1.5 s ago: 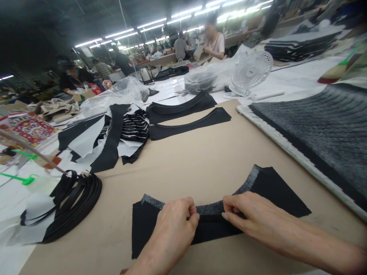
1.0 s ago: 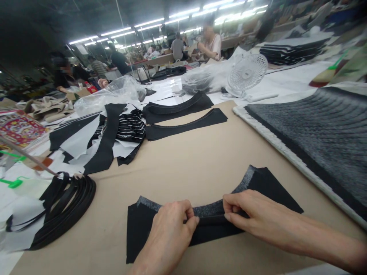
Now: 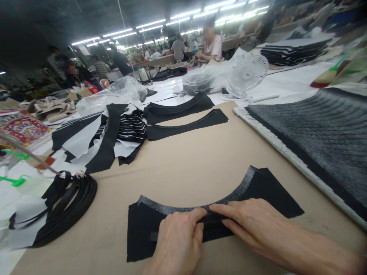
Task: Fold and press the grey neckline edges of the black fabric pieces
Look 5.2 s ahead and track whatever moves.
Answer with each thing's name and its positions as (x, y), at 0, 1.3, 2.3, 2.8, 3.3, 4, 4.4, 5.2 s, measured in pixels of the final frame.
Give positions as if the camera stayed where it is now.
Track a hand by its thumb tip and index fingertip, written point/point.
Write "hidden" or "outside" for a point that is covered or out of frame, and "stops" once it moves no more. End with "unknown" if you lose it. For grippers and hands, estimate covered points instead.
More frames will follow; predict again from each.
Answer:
narrow black fabric strip: (211, 219) (212, 227) (211, 230) (210, 230) (209, 233) (211, 234) (211, 233) (206, 217)
left hand: (198, 221)/(207, 216) (197, 229)/(201, 215) (195, 235)/(201, 214) (194, 235)/(199, 213) (192, 234)/(197, 213) (190, 232)/(190, 210) (191, 229)/(193, 239) (188, 213)/(188, 223)
right hand: (229, 219)/(214, 213) (233, 225)/(212, 207) (241, 229)/(208, 208) (235, 228)/(206, 211) (238, 232)/(207, 212) (239, 239)/(226, 227) (227, 222)/(239, 235) (221, 208)/(224, 215)

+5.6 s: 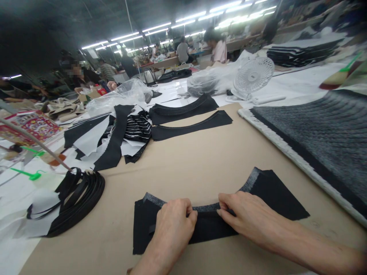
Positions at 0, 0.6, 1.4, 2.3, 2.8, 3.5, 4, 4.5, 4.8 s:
narrow black fabric strip: (208, 215) (208, 216) (209, 216) (211, 211) (211, 211) (209, 210) (210, 209) (213, 209) (214, 210)
left hand: (191, 211)/(191, 220) (190, 213)/(190, 221) (195, 213)/(194, 217) (195, 212)/(195, 217) (195, 211)/(195, 216) (196, 211)/(195, 215) (195, 213)/(194, 212) (210, 221)/(220, 219) (207, 231)/(220, 217)
right hand: (224, 207)/(226, 215) (225, 208)/(227, 217) (226, 208)/(233, 218) (227, 205)/(233, 215) (228, 205)/(234, 215) (225, 204)/(228, 207) (225, 204)/(231, 207) (226, 205)/(231, 205) (239, 202)/(245, 203)

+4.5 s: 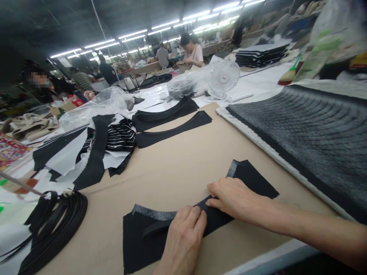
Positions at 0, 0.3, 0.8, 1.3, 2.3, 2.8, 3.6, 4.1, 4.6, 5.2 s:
left hand: (197, 219)/(206, 215) (195, 229)/(207, 213) (193, 230)/(204, 211) (195, 228)/(205, 208) (197, 223)/(208, 205) (200, 222)/(212, 205) (221, 207)/(226, 193) (221, 207)/(226, 193) (220, 205)/(228, 193) (235, 215)/(229, 193)
right hand: (211, 200)/(216, 199) (221, 195)/(227, 195) (226, 192)/(232, 193) (229, 189)/(234, 189) (230, 188)/(234, 189) (228, 186)/(233, 188) (239, 171)/(241, 172) (238, 171)/(241, 172) (237, 171)/(239, 170) (243, 191)/(229, 183)

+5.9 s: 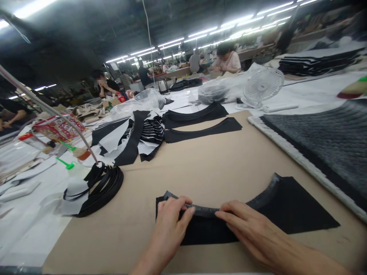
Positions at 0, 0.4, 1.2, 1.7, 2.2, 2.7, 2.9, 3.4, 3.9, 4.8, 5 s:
narrow black fabric strip: (232, 213) (229, 210) (230, 208) (231, 206) (231, 206) (230, 206) stops
left hand: (191, 207)/(193, 206) (188, 209)/(192, 207) (187, 208)/(190, 203) (173, 201)/(178, 198) (171, 199)/(176, 194) (170, 201)/(174, 193) (169, 200)/(172, 193) (163, 196)/(167, 190) (163, 198)/(166, 190) (160, 196)/(162, 188) (156, 194)/(163, 192)
right hand: (237, 224)/(212, 216) (235, 225)/(212, 218) (225, 226)/(201, 219) (221, 226)/(200, 216) (225, 231)/(199, 217) (222, 224)/(198, 215) (202, 220)/(182, 210) (200, 219)/(180, 209) (199, 219)/(180, 209) (196, 219)/(181, 210) (195, 220)/(180, 209)

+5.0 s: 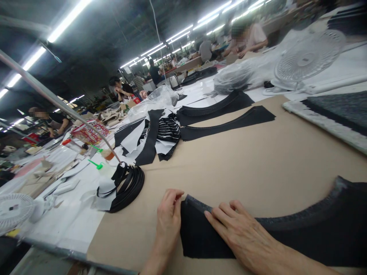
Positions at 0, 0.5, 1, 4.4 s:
black fabric piece with grey curved neckline: (279, 238) (279, 238) (279, 238) (259, 263)
narrow black fabric strip: (276, 223) (287, 229) (287, 229) hidden
right hand: (226, 228)/(208, 215) (214, 220)/(216, 219) (222, 229)/(216, 222) unknown

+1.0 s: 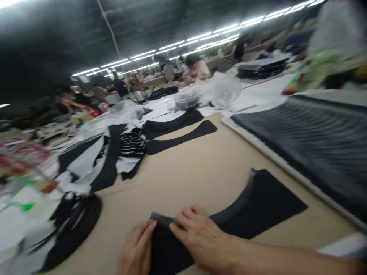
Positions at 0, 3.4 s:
black fabric piece with grey curved neckline: (225, 230) (209, 258)
narrow black fabric strip: (219, 218) (366, 240)
left hand: (146, 238)/(156, 222) (139, 260)/(141, 235)
right hand: (180, 238)/(174, 234) outside

